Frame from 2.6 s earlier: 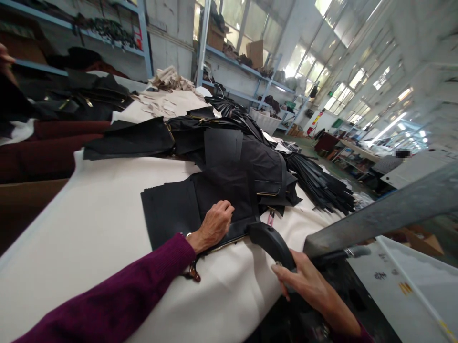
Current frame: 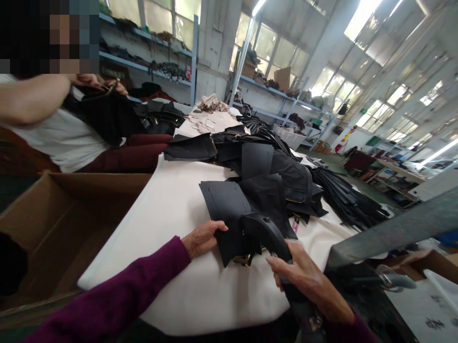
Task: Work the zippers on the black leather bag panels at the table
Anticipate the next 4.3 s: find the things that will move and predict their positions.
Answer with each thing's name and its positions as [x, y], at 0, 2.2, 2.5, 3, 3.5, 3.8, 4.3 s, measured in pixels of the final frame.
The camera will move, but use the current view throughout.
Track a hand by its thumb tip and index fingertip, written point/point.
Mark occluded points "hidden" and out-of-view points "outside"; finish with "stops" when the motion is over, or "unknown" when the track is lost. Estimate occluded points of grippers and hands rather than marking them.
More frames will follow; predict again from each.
black curved vacuum nozzle: [268, 235] [268, 218] [247, 213] [245, 220] [237, 232] [275, 215] [272, 206]
black leather bag panel with gold zipper: [247, 214] [257, 234] [260, 236] [258, 241] [265, 240] [255, 248] [241, 249]
left hand: [227, 231]/[231, 226] [233, 215]/[239, 203] [228, 221]/[236, 206] [218, 234]/[222, 231] [222, 237]/[228, 237] [222, 235]/[226, 228] [218, 233]/[219, 226]
right hand: [270, 254]/[274, 259] [270, 242]/[276, 253] [249, 233]/[253, 236] [246, 246]/[254, 252] [238, 258]/[243, 257] [275, 236]/[287, 253] [272, 222]/[279, 233]

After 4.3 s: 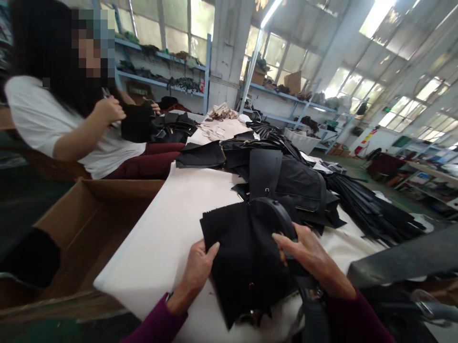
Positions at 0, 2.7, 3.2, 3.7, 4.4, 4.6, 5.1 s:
black curved vacuum nozzle: [278, 216] hidden hidden hidden [241, 231] [263, 232] [251, 253]
black leather bag panel with gold zipper: [247, 259] [243, 227] [253, 256] [246, 259] [248, 266] [249, 264] [243, 265]
left hand: [222, 242]/[224, 234] [233, 208]/[239, 205] [220, 208]/[218, 215] [202, 224]/[204, 228] [210, 217]/[204, 231] [209, 215]/[203, 232] [185, 216]/[189, 226]

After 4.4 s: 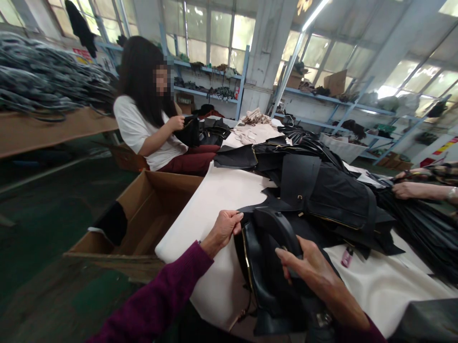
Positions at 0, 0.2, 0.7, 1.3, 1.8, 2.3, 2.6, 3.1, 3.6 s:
black curved vacuum nozzle: [278, 232] [300, 237] [285, 255] [252, 259] [273, 251] [308, 244] [330, 240] [294, 224] [281, 203]
black leather bag panel with gold zipper: [283, 267] [284, 266] [277, 265] [277, 265] [277, 265] [277, 265] [279, 261] [277, 251] [277, 242]
left hand: [245, 214]/[239, 226] [244, 212]/[238, 227] [224, 209]/[226, 219] [219, 236]/[227, 237] [217, 235]/[225, 236] [243, 221]/[244, 225] [273, 232]/[275, 233] [272, 236]/[273, 237] [275, 238]/[276, 238]
right hand: [281, 247]/[289, 262] [296, 256]/[309, 278] [288, 281]/[304, 306] [252, 287]/[259, 291] [271, 280]/[283, 297] unknown

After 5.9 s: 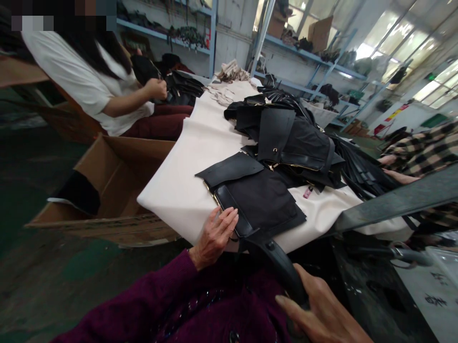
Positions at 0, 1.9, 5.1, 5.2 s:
black curved vacuum nozzle: [276, 260] [296, 194] [274, 171] [280, 174]
black leather bag panel with gold zipper: [254, 198] [256, 188] [277, 215] [269, 211]
left hand: [230, 229]/[241, 219] [258, 181]/[253, 188] [241, 178]/[237, 186] [234, 175]/[229, 181]
right hand: [291, 305]/[277, 292] [296, 217]/[302, 227] [270, 184]/[275, 192] [278, 186]/[283, 197]

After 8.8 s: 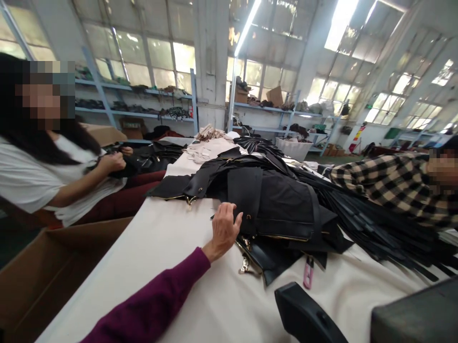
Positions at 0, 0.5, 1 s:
black leather bag panel with gold zipper: [273, 205] [277, 206] [278, 246]
left hand: [244, 215]/[240, 214] [251, 227]/[252, 221] [238, 287]/[242, 266]

